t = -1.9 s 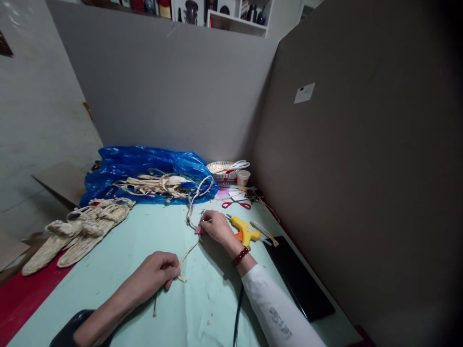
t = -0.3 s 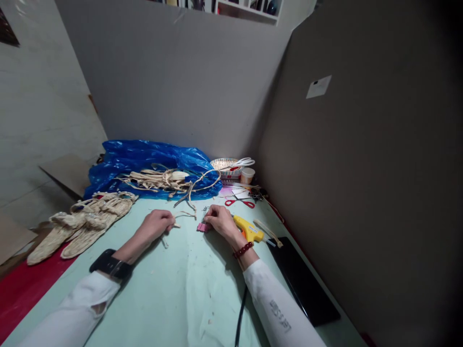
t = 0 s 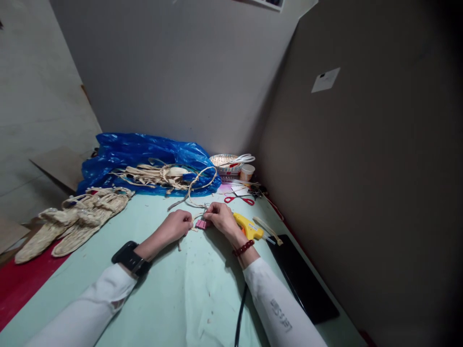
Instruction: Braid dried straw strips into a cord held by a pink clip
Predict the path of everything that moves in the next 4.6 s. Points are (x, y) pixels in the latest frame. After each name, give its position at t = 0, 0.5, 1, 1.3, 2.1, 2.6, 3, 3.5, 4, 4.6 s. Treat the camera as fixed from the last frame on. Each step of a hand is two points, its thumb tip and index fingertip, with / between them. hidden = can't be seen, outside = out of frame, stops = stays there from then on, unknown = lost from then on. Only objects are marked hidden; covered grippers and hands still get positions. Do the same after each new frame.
left hand: (191, 225)/(189, 230) (190, 232)/(188, 234) (194, 231)/(190, 232) (197, 229)/(190, 231) (194, 228)/(188, 230) (196, 228)/(189, 227) (197, 229)/(191, 231) (195, 228)/(193, 235) (199, 227)/(196, 234) (196, 230)/(197, 237)

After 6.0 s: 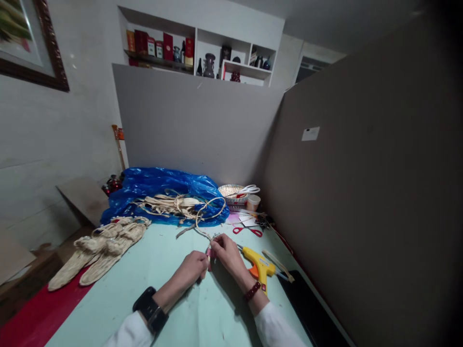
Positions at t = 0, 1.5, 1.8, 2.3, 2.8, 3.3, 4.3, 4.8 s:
braided straw cord: (198, 223) (206, 202) (205, 202) (194, 224) (197, 223) stops
wide dried straw strip: hidden hidden (158, 197) (154, 180) (156, 156) (205, 273) (210, 275) (212, 277)
left hand: (210, 264)/(210, 272) (219, 276)/(223, 266) (220, 275)/(224, 262) (219, 274)/(223, 264) (223, 267)/(221, 275) unknown
right hand: (213, 243)/(213, 246) (168, 203)/(167, 206) (163, 194)/(161, 197) (171, 171)/(167, 171) (177, 151)/(174, 147) (225, 256)/(221, 262) (229, 268)/(224, 272) (237, 254)/(232, 259)

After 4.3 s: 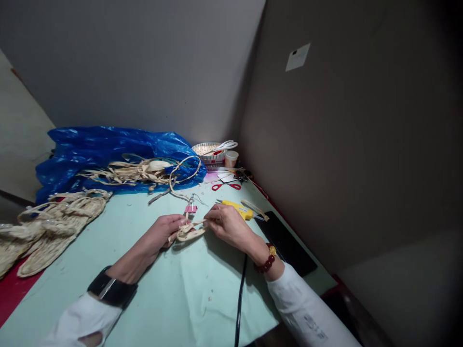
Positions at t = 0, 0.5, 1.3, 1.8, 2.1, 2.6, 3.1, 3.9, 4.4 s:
wide dried straw strip: (190, 232) (192, 233) (191, 224) (190, 221) (194, 218) (207, 211) (202, 213) (195, 234) (189, 237)
right hand: (208, 222)/(204, 226) (216, 208)/(211, 214) (185, 227)/(189, 210) (192, 230)/(191, 222) (197, 220)/(198, 217) (205, 210)/(202, 210) (203, 210)/(197, 209) (212, 219)/(211, 216) (193, 223)/(198, 228)

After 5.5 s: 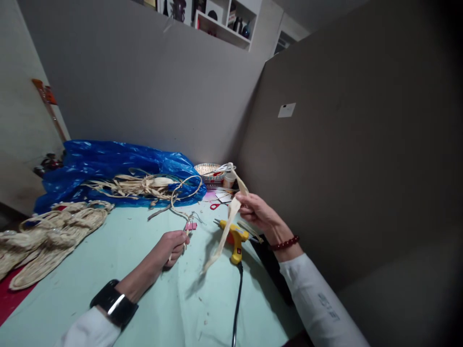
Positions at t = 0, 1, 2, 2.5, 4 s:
wide dried straw strip: (234, 209) (196, 238) (191, 247) (195, 243) (199, 244)
right hand: (237, 198)/(243, 202) (209, 207)/(204, 214) (192, 236)/(195, 242) (197, 238)/(201, 236) (202, 235)/(203, 236)

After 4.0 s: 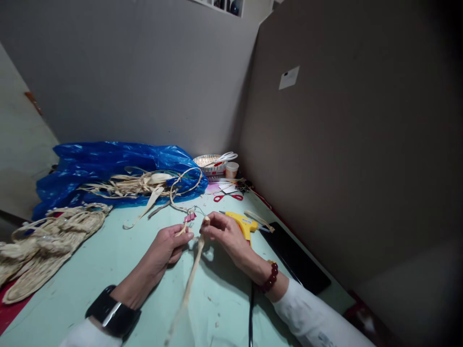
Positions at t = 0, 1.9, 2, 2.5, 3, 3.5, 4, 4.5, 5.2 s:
braided straw cord: (171, 198) (175, 173) (169, 205) (162, 198) (171, 195) (174, 193) stops
wide dried straw strip: (202, 239) (247, 205) stops
thin dried straw strip: hidden (209, 254) (207, 255) (206, 249) (206, 271) (197, 230) (227, 235) (214, 247) (226, 255)
tapered straw piece: (153, 199) (127, 180) hidden hidden hidden hidden hidden hidden hidden
left hand: (197, 232)/(193, 235) (201, 248)/(194, 249) (198, 248)/(192, 246) (197, 237)/(192, 241) (195, 233)/(190, 236) (200, 235)/(193, 240) (200, 234)/(189, 241) (192, 227)/(193, 239) (195, 232)/(190, 240)
right hand: (204, 229)/(205, 230) (137, 190)/(137, 193) (135, 172)/(133, 175) (202, 211)/(191, 212) (198, 245)/(188, 250) (200, 231)/(194, 233) (222, 207)/(224, 209) (221, 209)/(227, 214) (206, 223)/(208, 228)

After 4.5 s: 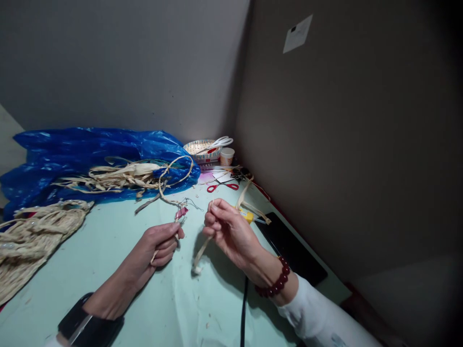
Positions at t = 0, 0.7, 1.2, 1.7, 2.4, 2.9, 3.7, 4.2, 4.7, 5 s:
wide dried straw strip: (242, 196) (242, 196) (242, 196) (235, 179) (187, 238) (185, 241) (184, 242) (184, 247) stops
thin dried straw strip: (202, 251) (217, 254) hidden hidden hidden hidden hidden hidden hidden hidden
left hand: (180, 224)/(181, 237) (182, 231)/(178, 238) (182, 231)/(181, 242) (184, 230)/(182, 240) (187, 230)/(185, 231) (186, 229)/(186, 230) (188, 230)/(184, 238) (188, 232)/(183, 240) (193, 236)/(190, 240) (193, 237)/(191, 240)
right hand: (210, 206)/(217, 211) (194, 221)/(198, 225) (234, 157)/(232, 151) (238, 187)/(234, 189) (187, 235)/(187, 238) (184, 237)/(187, 238) (181, 241)/(188, 237) (181, 240)/(186, 240) (189, 241)/(188, 243) (186, 243)/(187, 246)

